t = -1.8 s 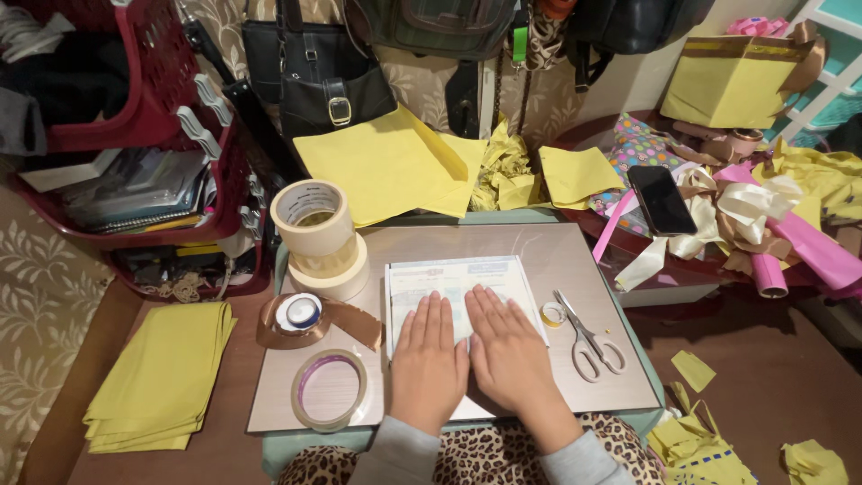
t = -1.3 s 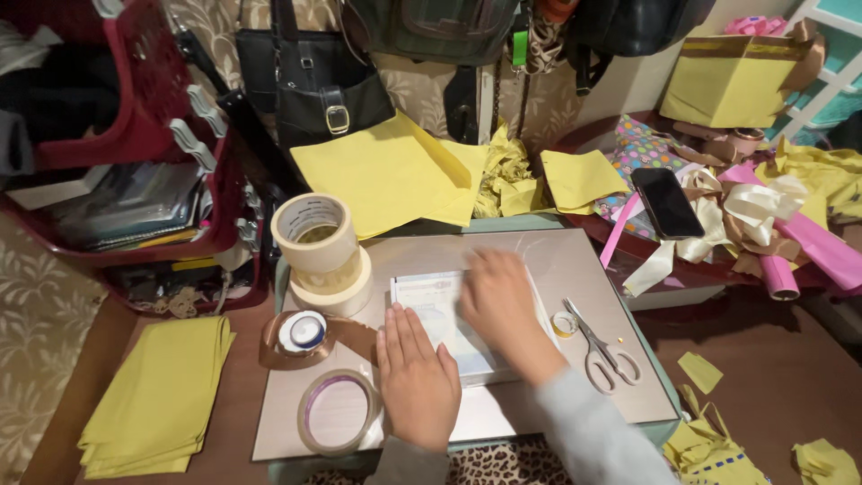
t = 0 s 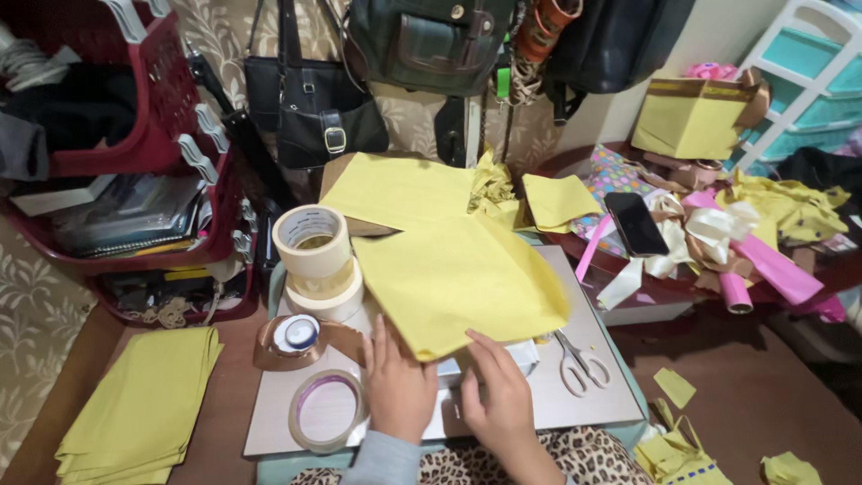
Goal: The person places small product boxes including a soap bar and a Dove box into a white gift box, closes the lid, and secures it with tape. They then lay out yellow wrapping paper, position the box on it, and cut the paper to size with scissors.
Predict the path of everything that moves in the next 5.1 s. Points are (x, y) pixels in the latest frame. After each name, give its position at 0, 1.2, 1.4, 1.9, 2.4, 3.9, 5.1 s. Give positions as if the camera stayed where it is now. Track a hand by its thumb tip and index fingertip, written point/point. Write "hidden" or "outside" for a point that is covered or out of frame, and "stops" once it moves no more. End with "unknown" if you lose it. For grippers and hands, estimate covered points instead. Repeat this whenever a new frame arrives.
white printed cardboard box: (501, 358) (501, 358) (501, 358) (501, 358) (475, 359) (487, 382) (487, 382)
large yellow wrapping paper sheet: (458, 283) (430, 271) (409, 264) (390, 283) (417, 273) (430, 278) (434, 267)
left hand: (429, 356)/(409, 320) (328, 354)/(331, 355) (367, 350)/(352, 339) (342, 333)/(354, 324) (376, 328)/(378, 314) (424, 341)/(424, 342) (434, 346)/(425, 341)
right hand: (469, 374)/(469, 346) (603, 310)/(605, 294) (615, 304)/(618, 284) (600, 346)/(580, 287) (456, 407)/(470, 342) (560, 338)/(559, 328) (425, 348)/(429, 315)

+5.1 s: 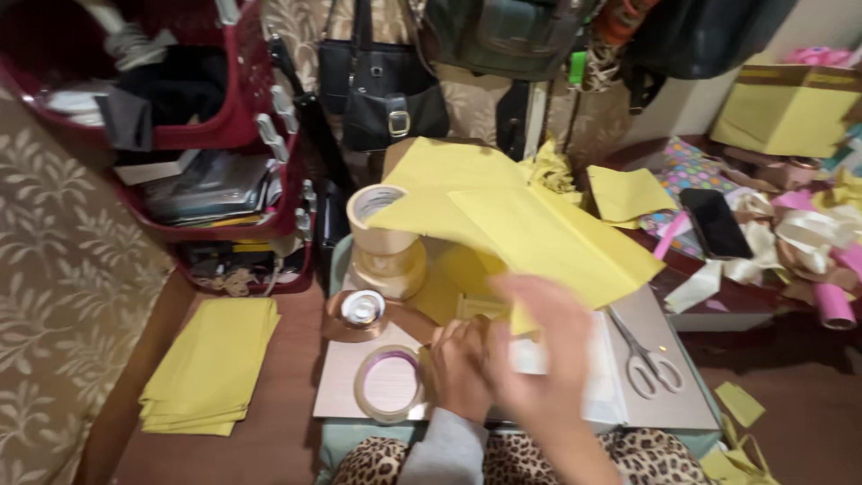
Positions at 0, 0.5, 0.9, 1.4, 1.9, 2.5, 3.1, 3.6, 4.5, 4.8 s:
white printed cardboard box: (572, 366) (540, 367) (571, 359) (724, 321) (686, 303) (662, 291) (666, 298) (738, 312) (582, 314) (584, 308)
large yellow wrapping paper sheet: (505, 249) (511, 256) (511, 263) (509, 275) (557, 325) (561, 349) (569, 358) (601, 358) (528, 257) (525, 252)
left hand: (499, 329)/(489, 323) (496, 323)/(488, 327) (491, 320)/(481, 312) (518, 342)/(540, 382) (568, 415)/(595, 419) (579, 404)/(564, 355) (536, 269)/(510, 255) (568, 274)/(568, 237) (472, 249)/(464, 224) (501, 269)/(488, 235)
right hand: (504, 328)/(512, 296) (582, 374)/(596, 381) (641, 375)/(641, 361) (812, 388)/(774, 363) (769, 361)/(727, 344) (744, 339)/(717, 324) (746, 349)/(718, 333) (821, 393)/(794, 357) (669, 343)/(643, 329) (664, 331)/(635, 323)

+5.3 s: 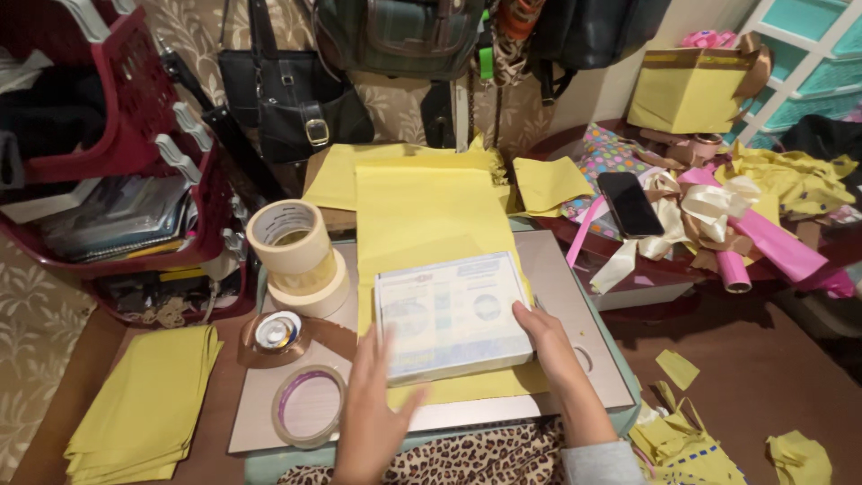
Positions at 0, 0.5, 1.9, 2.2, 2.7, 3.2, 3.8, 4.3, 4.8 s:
left hand: (421, 381)/(388, 325) (411, 393)/(400, 327) (443, 367)/(387, 328) (434, 380)/(399, 329) (437, 400)/(402, 328) (438, 406)/(391, 324) (445, 400)/(402, 335) (444, 403)/(437, 344) (437, 396)/(435, 347)
right hand: (518, 308)/(504, 314) (515, 317)/(522, 335) (522, 327)/(516, 327) (526, 335)/(523, 328) (525, 339)/(529, 332) (523, 338)/(531, 310) (497, 370)/(502, 321) (469, 420)/(466, 394) (472, 410)/(478, 404)

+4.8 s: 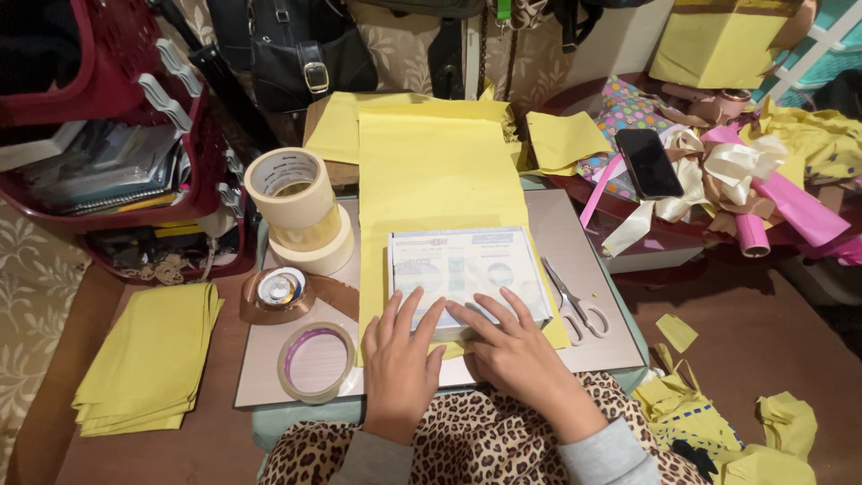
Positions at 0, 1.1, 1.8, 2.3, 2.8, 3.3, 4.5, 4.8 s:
white printed cardboard box: (465, 278) (462, 273) (464, 275) (464, 275) (458, 271) (472, 295) hidden hidden
large yellow wrapping paper sheet: (442, 218) (447, 218) (447, 218) (448, 218) (442, 208) (440, 229) (471, 315) (474, 314)
left hand: (441, 349)/(440, 300) (445, 326)/(447, 292) (430, 328)/(433, 323) (438, 330)/(434, 322) (457, 331)/(448, 295) (465, 350)/(455, 314) (379, 350)/(334, 312) (382, 342)/(345, 299)
right hand: (476, 363)/(483, 358) (472, 351)/(473, 340) (477, 333)/(488, 327) (475, 355)/(489, 345) (477, 294)/(480, 276) (495, 143)/(491, 130) (573, 413)/(568, 400) (585, 399)/(585, 387)

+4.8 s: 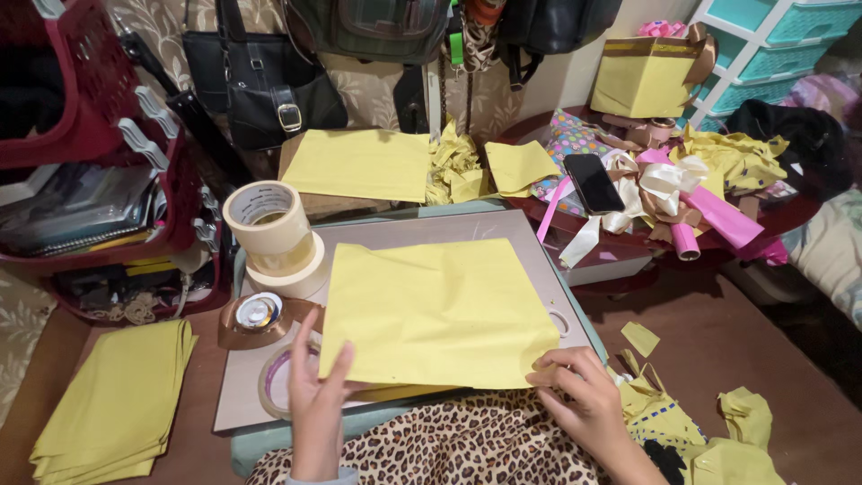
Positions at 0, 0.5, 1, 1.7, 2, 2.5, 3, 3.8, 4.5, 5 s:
large yellow wrapping paper sheet: (434, 317) (430, 306) (423, 307) (424, 304) (409, 309) (407, 306) (417, 304) stops
gray-handled scissors: (556, 322) (556, 322) (544, 320) (550, 322) (561, 307) (592, 378) (566, 378) (550, 375) (541, 376) (543, 379)
left hand: (351, 348)/(316, 312) (366, 352)/(346, 321) (397, 344)/(393, 329) (434, 349)/(413, 316) (443, 358)/(409, 323) (459, 367)/(422, 314) (469, 369)/(429, 314) stops
right hand: (539, 389)/(538, 377) (575, 309)/(572, 299) (550, 324)/(554, 319) (547, 340)/(566, 338) (580, 333)/(581, 322) (622, 406)/(614, 385) (598, 406)/(590, 386) (578, 395)/(582, 386) (565, 391)/(575, 387) (569, 401)/(576, 389)

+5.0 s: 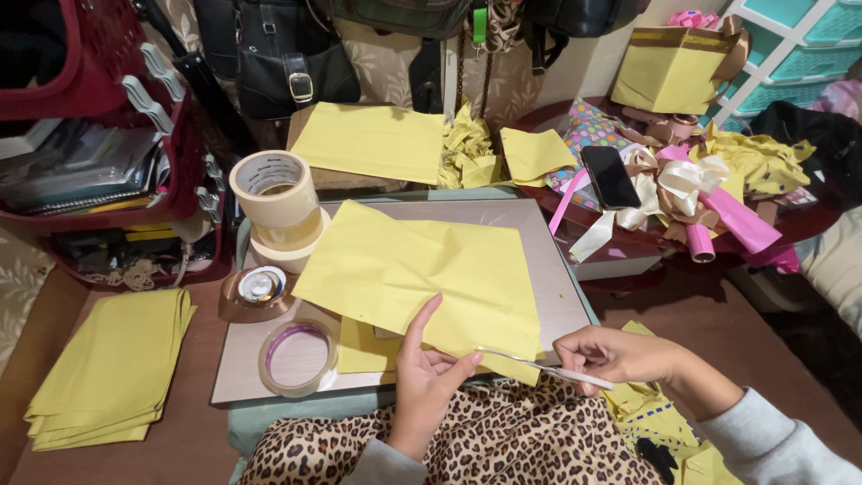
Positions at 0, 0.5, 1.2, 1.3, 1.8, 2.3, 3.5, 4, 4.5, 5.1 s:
large yellow wrapping paper sheet: (424, 287) (427, 288) (429, 289) (428, 289) (432, 287) (433, 289) (434, 290) (436, 290) stops
gray-handled scissors: (550, 369) (540, 368) (532, 363) (531, 363) (525, 359) (518, 362) (513, 359) (509, 357) stops
left hand: (477, 357)/(438, 297) (486, 361)/(448, 301) (488, 363)/(450, 302) (489, 362)/(451, 301) (493, 363)/(455, 300) (495, 365)/(459, 301) (467, 357)/(449, 305) (474, 361)/(453, 306) (480, 365)/(459, 308) (428, 353)/(407, 303)
right hand: (575, 393)/(582, 381) (560, 392)/(566, 383) (555, 381)/(560, 377) (554, 378)/(558, 376) (552, 380)/(549, 385) (542, 383)/(541, 387) (545, 381)/(551, 379) (537, 380)/(551, 376) (529, 377)/(541, 380) (527, 373)/(543, 375)

